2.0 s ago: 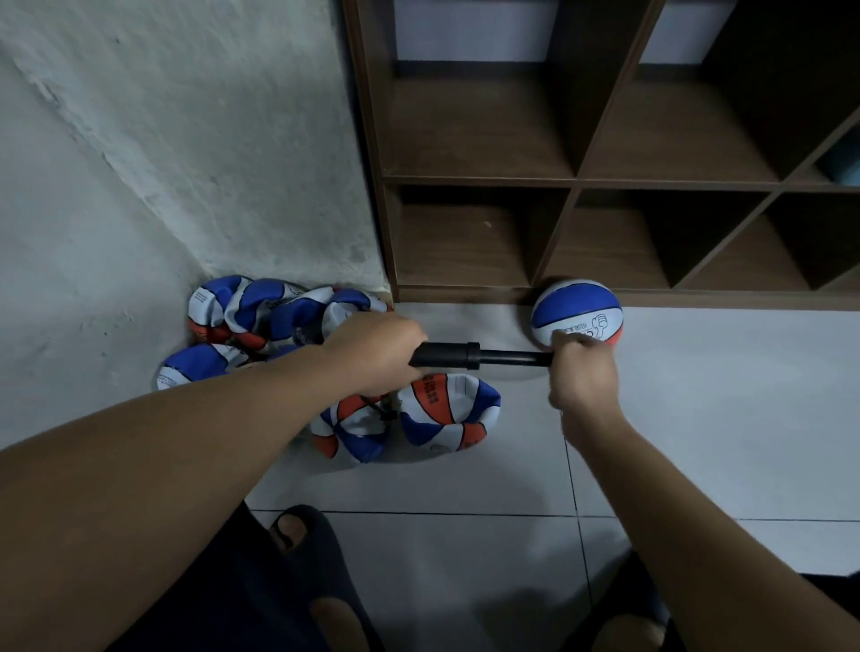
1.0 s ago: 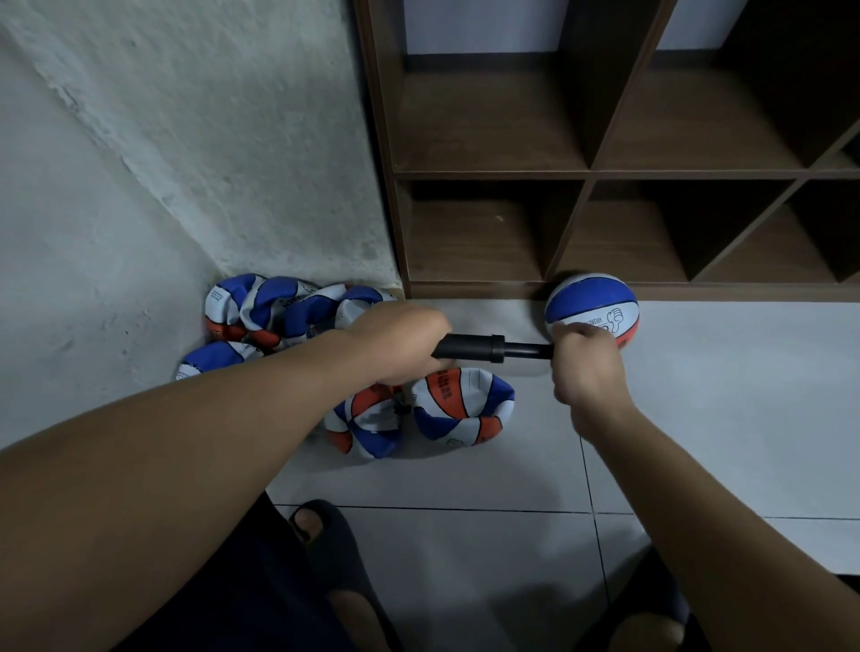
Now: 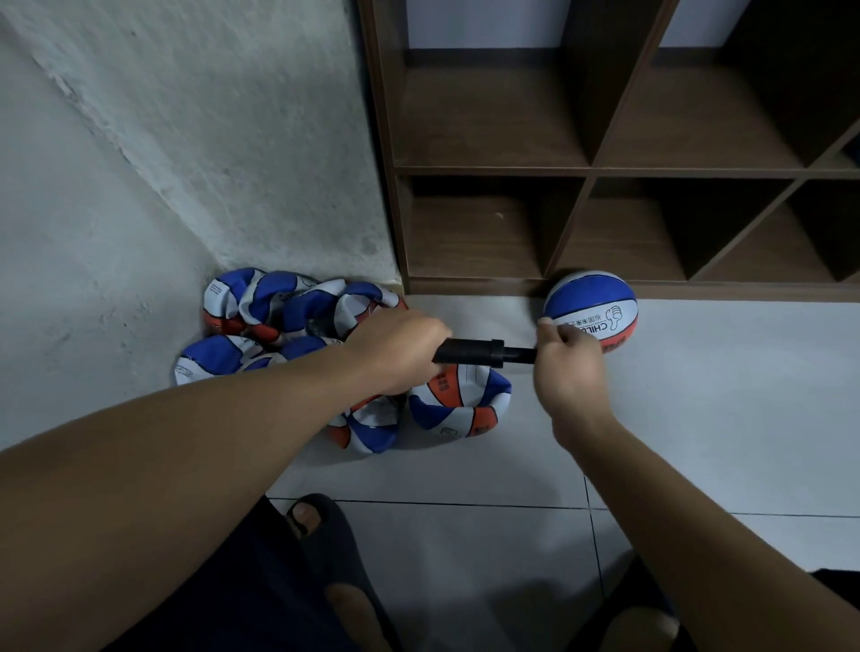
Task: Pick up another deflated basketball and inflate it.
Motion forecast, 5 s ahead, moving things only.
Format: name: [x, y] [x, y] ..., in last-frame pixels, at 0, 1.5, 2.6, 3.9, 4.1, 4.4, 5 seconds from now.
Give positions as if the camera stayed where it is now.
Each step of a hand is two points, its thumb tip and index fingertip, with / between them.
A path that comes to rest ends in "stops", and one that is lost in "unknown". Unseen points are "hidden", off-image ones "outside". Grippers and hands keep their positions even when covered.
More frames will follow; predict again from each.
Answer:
black hand pump: [470, 352] [459, 332] [474, 342] [469, 359] [470, 360] [456, 339] [472, 359]
left hand: [433, 353]/[426, 358] [431, 345]/[409, 347] [446, 348]/[423, 352] [421, 358]/[421, 362] [427, 358]/[425, 361] [421, 353]/[409, 349] [448, 364]/[428, 366]
right hand: [550, 318]/[535, 344] [581, 316]/[571, 333] [578, 331]/[571, 337] [528, 340]/[514, 365] [520, 338]/[510, 365] [554, 329]/[552, 343] [525, 329]/[512, 355]

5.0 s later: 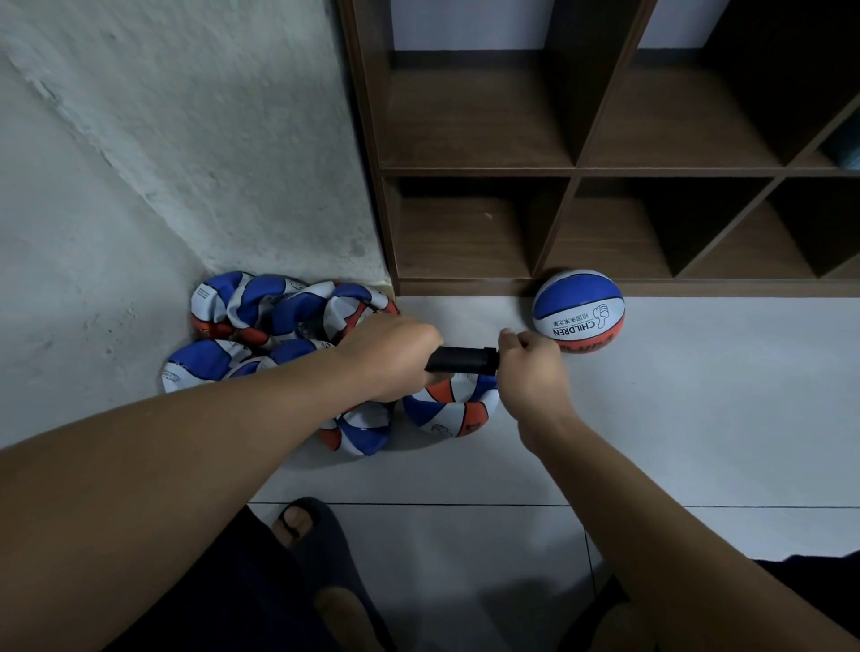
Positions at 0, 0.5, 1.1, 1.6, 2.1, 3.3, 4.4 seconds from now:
black hand pump: [460, 359] [448, 332] [461, 360] [451, 332] [459, 349] [459, 346] [459, 337]
left hand: [436, 364]/[416, 367] [423, 351]/[395, 346] [445, 373]/[420, 365] [422, 346]/[400, 344] [447, 364]/[418, 358] [434, 359]/[413, 359] [432, 355]/[409, 353]
right hand: [512, 328]/[499, 354] [570, 319]/[569, 326] [507, 332]/[503, 358] [568, 324]/[555, 331] [507, 317]/[495, 334] [528, 313]/[523, 346] [561, 306]/[555, 334]

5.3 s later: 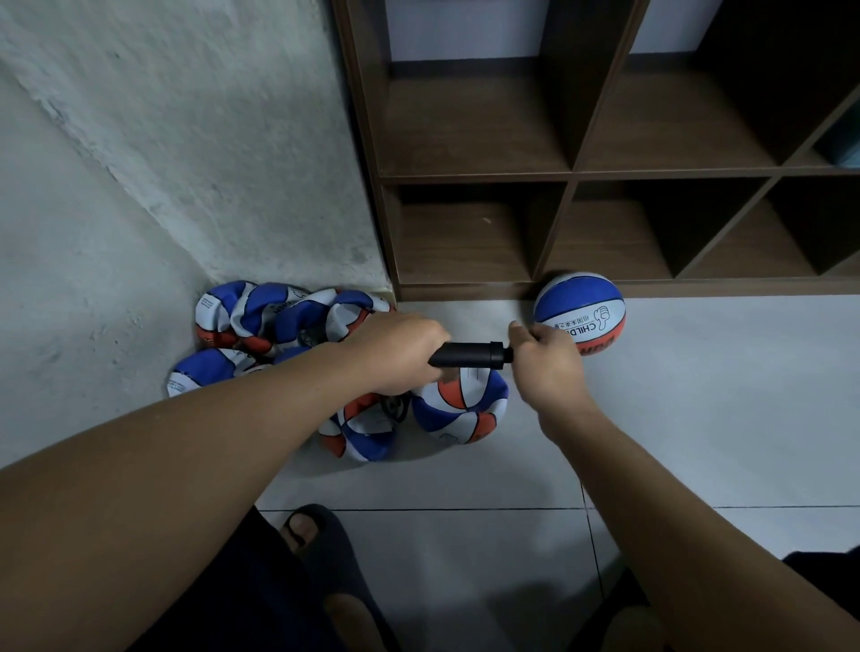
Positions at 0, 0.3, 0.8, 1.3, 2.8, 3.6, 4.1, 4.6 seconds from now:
black hand pump: [465, 355] [457, 342] [472, 356] [454, 340] [464, 347] [466, 345] [457, 334] [472, 346]
left hand: [445, 369]/[425, 365] [430, 361]/[406, 359] [434, 363]/[427, 366] [422, 347]/[402, 350] [429, 355]/[424, 358] [431, 350]/[426, 354] [425, 342]/[405, 351] [435, 350]/[430, 353]
right hand: [522, 320]/[512, 350] [577, 319]/[574, 335] [527, 320]/[512, 348] [571, 325]/[567, 337] [509, 308]/[503, 343] [521, 308]/[510, 338] [558, 300]/[553, 328] [528, 309]/[513, 336]

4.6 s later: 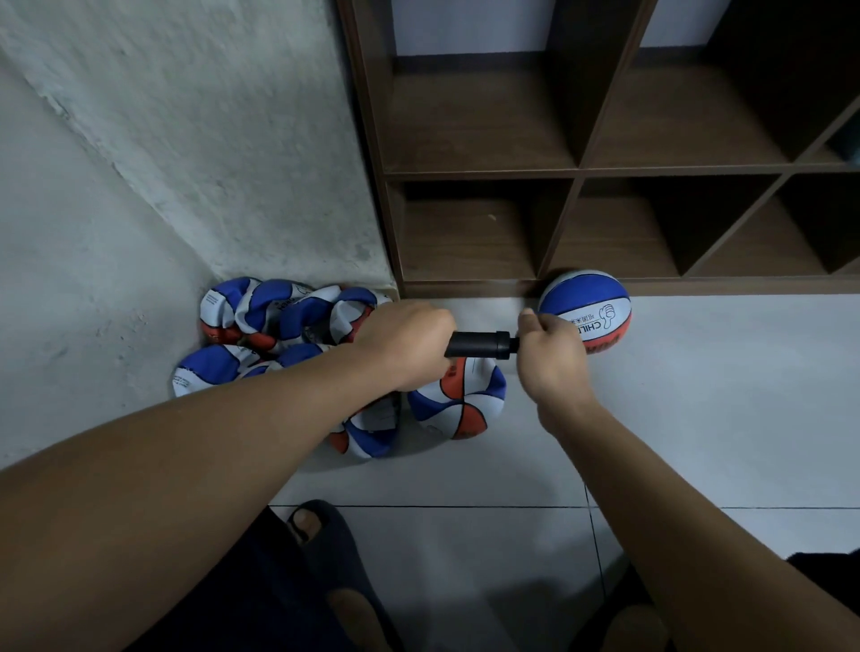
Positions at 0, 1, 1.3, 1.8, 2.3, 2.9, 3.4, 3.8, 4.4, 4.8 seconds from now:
left hand: [438, 348]/[433, 351] [428, 355]/[420, 362] [432, 358]/[424, 364] [433, 340]/[422, 347] [441, 349]/[433, 349] [431, 338]/[424, 343] [448, 342]/[429, 345] [440, 340]/[425, 342] [442, 349]/[431, 350] [422, 343]/[415, 348]
right hand: [532, 308]/[517, 335] [530, 316]/[515, 343] [514, 321]/[506, 352] [561, 319]/[547, 337] [519, 319]/[508, 345] [546, 317]/[528, 341] [536, 313]/[526, 336] [559, 320]/[544, 333] [535, 308]/[524, 336] [559, 325]/[547, 339]

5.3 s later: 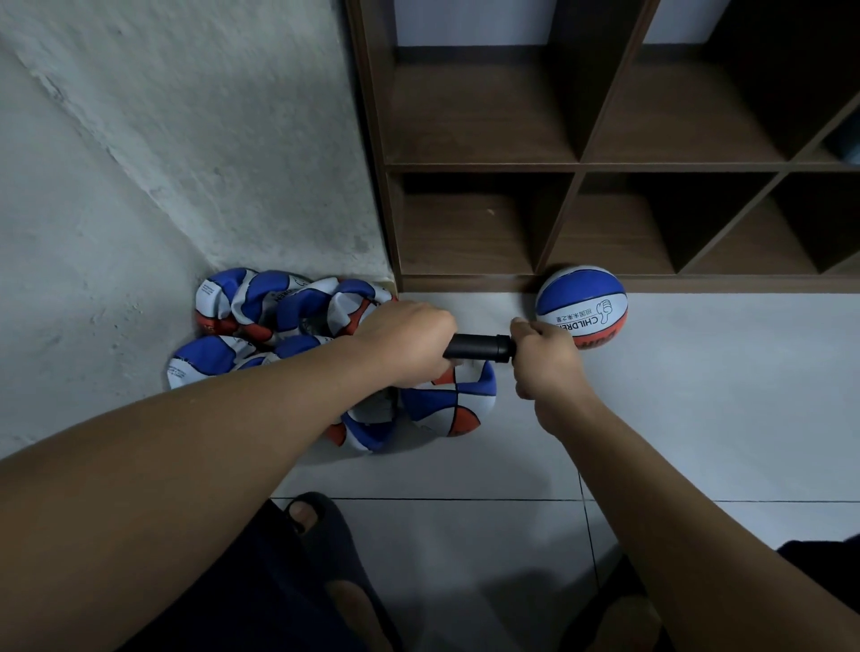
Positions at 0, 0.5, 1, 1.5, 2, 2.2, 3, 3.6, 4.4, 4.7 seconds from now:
black hand pump: [474, 347] [475, 337] [472, 344] [465, 332] [471, 343] [467, 342] [469, 355] [471, 346] [455, 325] [466, 334]
left hand: [446, 350]/[434, 353] [434, 339]/[422, 346] [432, 344]/[430, 347] [425, 334]/[412, 341] [436, 347]/[430, 349] [432, 348]/[424, 353] [441, 358]/[429, 365] [437, 352]/[425, 360] [416, 332]/[401, 340] [432, 337]/[421, 347]
right hand: [520, 320]/[509, 341] [570, 321]/[566, 331] [513, 316]/[506, 340] [572, 309]/[560, 328] [518, 313]/[509, 342] [537, 317]/[537, 341] [517, 322]/[504, 347] [555, 314]/[544, 334] [572, 307]/[568, 322] [558, 303]/[544, 327]

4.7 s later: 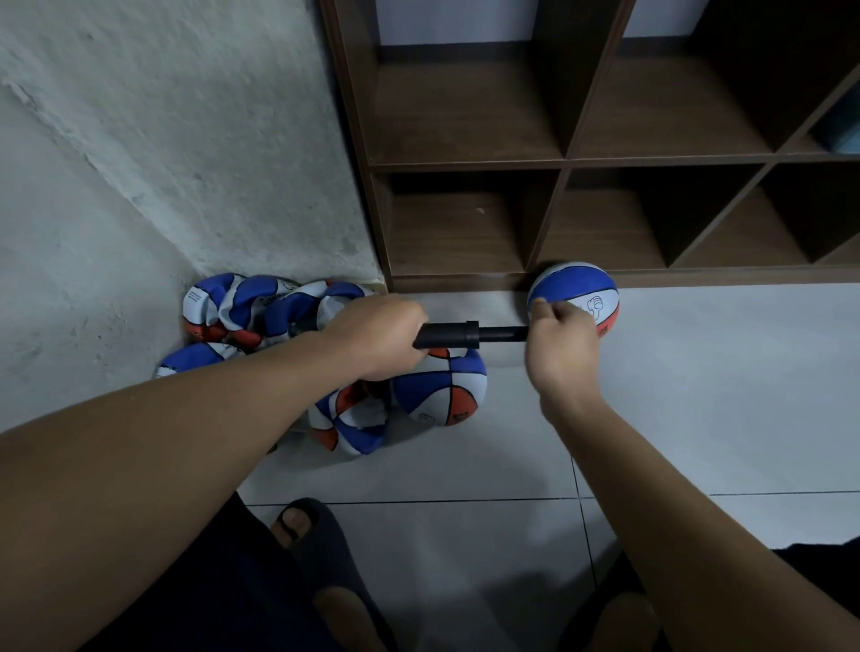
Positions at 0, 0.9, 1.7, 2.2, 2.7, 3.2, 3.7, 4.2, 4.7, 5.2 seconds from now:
black hand pump: [453, 335] [444, 316] [457, 334] [461, 338] [460, 339] [460, 333] [461, 337] [458, 328] [461, 339] [456, 332]
left hand: [419, 339]/[407, 349] [407, 326]/[390, 332] [425, 337]/[413, 343] [427, 342]/[413, 348] [429, 344]/[418, 347] [428, 336]/[413, 343] [439, 348]/[419, 350] [417, 334]/[408, 337] [428, 346]/[417, 350] [433, 337]/[412, 345]
right hand: [545, 302]/[531, 326] [569, 300]/[566, 316] [506, 302]/[497, 332] [546, 312]/[533, 334] [506, 308]/[497, 332] [545, 314]/[536, 332] [502, 306]/[497, 331] [552, 312]/[544, 323] [505, 308]/[495, 326] [549, 301]/[537, 324]

